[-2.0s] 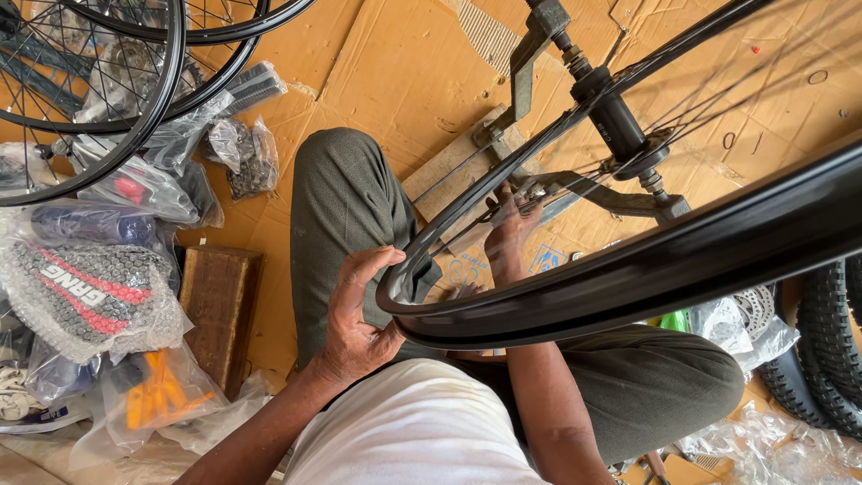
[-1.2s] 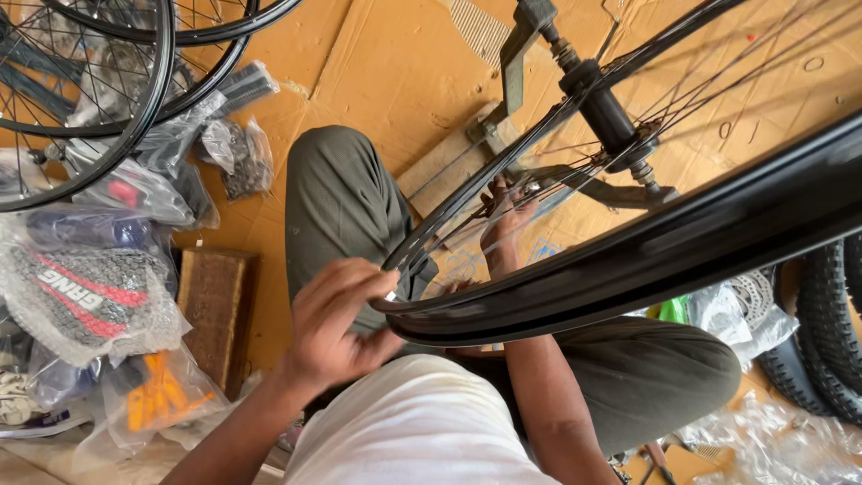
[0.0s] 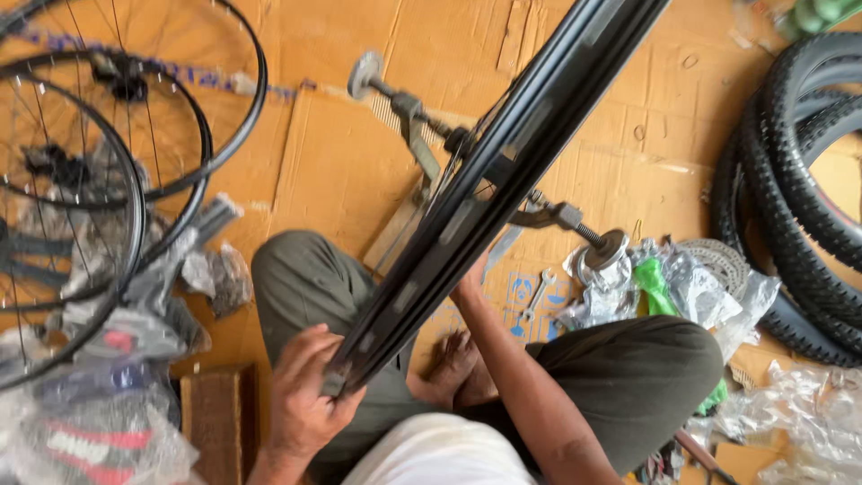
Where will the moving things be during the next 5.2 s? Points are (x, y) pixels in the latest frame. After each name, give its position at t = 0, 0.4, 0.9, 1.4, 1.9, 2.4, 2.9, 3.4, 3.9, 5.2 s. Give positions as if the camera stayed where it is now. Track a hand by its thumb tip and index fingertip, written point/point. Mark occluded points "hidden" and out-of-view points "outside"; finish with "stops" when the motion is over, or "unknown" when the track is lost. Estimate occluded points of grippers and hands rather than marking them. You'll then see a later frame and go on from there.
black spoked bicycle wheel: (492, 167) (483, 166) (475, 165) (486, 168) (486, 165) (491, 169) (502, 162) (513, 173) (497, 166) (501, 149)
small silver spoke wrench: hidden hidden hidden hidden hidden hidden (358, 374) (357, 382) (380, 372) (477, 216)
left hand: (367, 367)/(350, 338) (367, 361)/(335, 326) (321, 368)/(329, 323) (331, 388)/(327, 348) (330, 397)/(315, 348) (326, 414)/(312, 366) (330, 386)/(326, 363) (334, 394)/(319, 330) (318, 412)/(313, 328) (273, 391)/(279, 295)
right hand: (478, 228)/(459, 224) (456, 233)/(447, 224) (420, 344)/(416, 335) (418, 372)/(367, 360) (378, 375)/(366, 361) (364, 379)/(361, 350) (361, 371)/(350, 348) (383, 385)/(385, 371) (382, 368)/(397, 367) (449, 223)/(472, 214)

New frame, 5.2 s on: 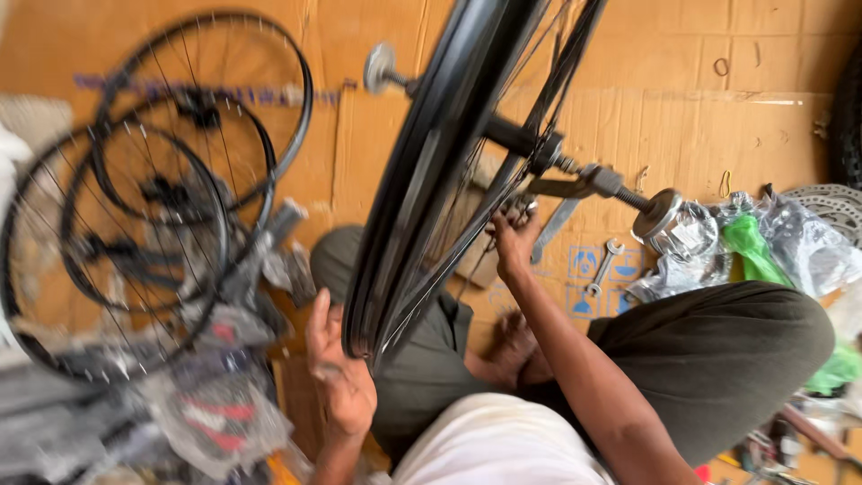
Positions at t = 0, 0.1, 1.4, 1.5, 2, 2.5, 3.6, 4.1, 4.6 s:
black spoked bicycle wheel: (509, 135) (508, 138) (493, 131) (493, 132) (493, 134) (496, 134) (504, 134) (503, 139) (477, 141)
left hand: (314, 371)/(324, 292) (329, 374)/(330, 299) (427, 365)/(374, 301) (427, 364)/(373, 300) (428, 359)/(374, 299) (433, 350)/(381, 301) (433, 340)/(391, 305) (418, 334)/(401, 312) (410, 358)/(379, 329)

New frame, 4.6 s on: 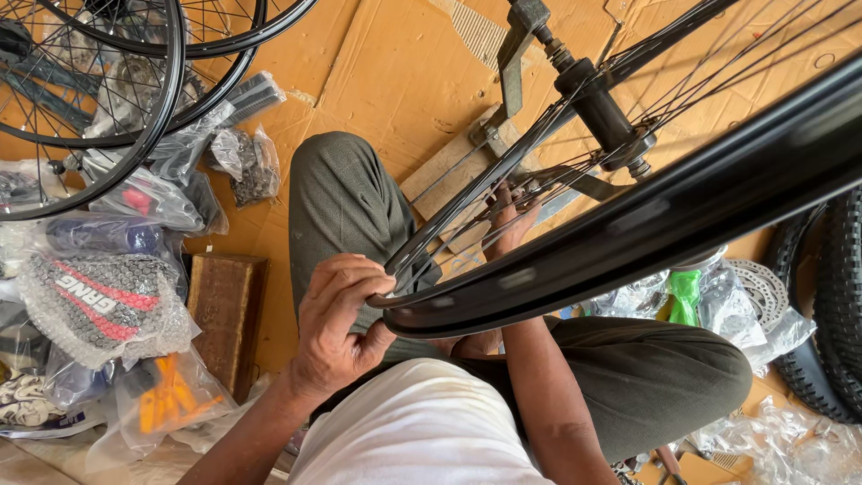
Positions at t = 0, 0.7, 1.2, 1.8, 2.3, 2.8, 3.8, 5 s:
black spoked bicycle wheel: (602, 116) (618, 125) (602, 125) (632, 127) (656, 150) (657, 148) (662, 150) (569, 97)
small silver spoke wrench: (529, 187) hidden hidden hidden hidden hidden hidden (562, 216)
left hand: (410, 322)/(387, 278) (408, 300)/(399, 265) (358, 306)/(364, 242) (380, 339)/(367, 287) (401, 361)/(391, 300) (410, 350)/(415, 293) (410, 353)/(392, 284) (279, 190)/(309, 175)
right hand: (506, 191)/(533, 191) (496, 182)/(507, 173) (456, 265)/(460, 263) (426, 308)/(396, 283) (426, 320)/(436, 293) (457, 362)/(455, 338) (452, 333)/(431, 297) (525, 208)/(554, 207)

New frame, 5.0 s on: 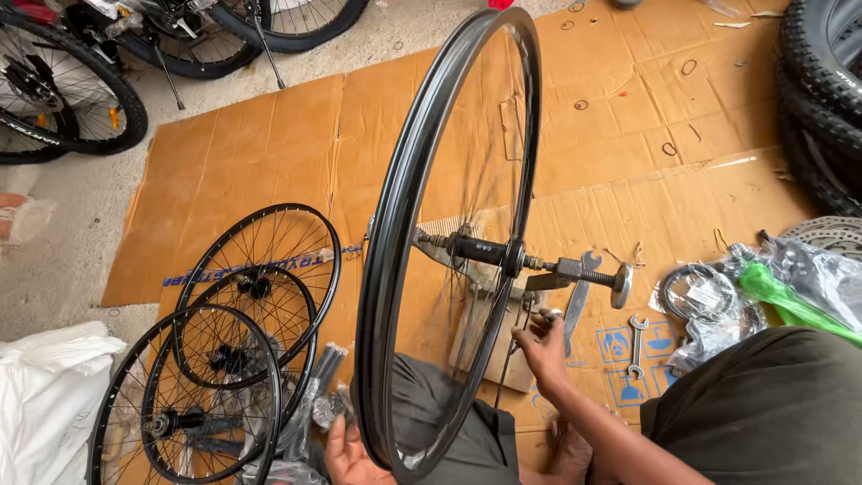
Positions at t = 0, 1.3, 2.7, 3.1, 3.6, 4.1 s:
black spoked bicycle wheel: (478, 249) (472, 253) (491, 228) (465, 242) stops
left hand: (337, 431)/(356, 409) (415, 482)/(386, 425) (402, 400)/(415, 381) (399, 198)/(395, 190) (381, 194)/(381, 214) (376, 203)/(378, 195)
right hand: (517, 330)/(541, 313) (509, 331)/(528, 314) (648, 270)/(619, 266) (593, 265)/(593, 247) (580, 272)/(588, 245) (577, 270)/(578, 243)

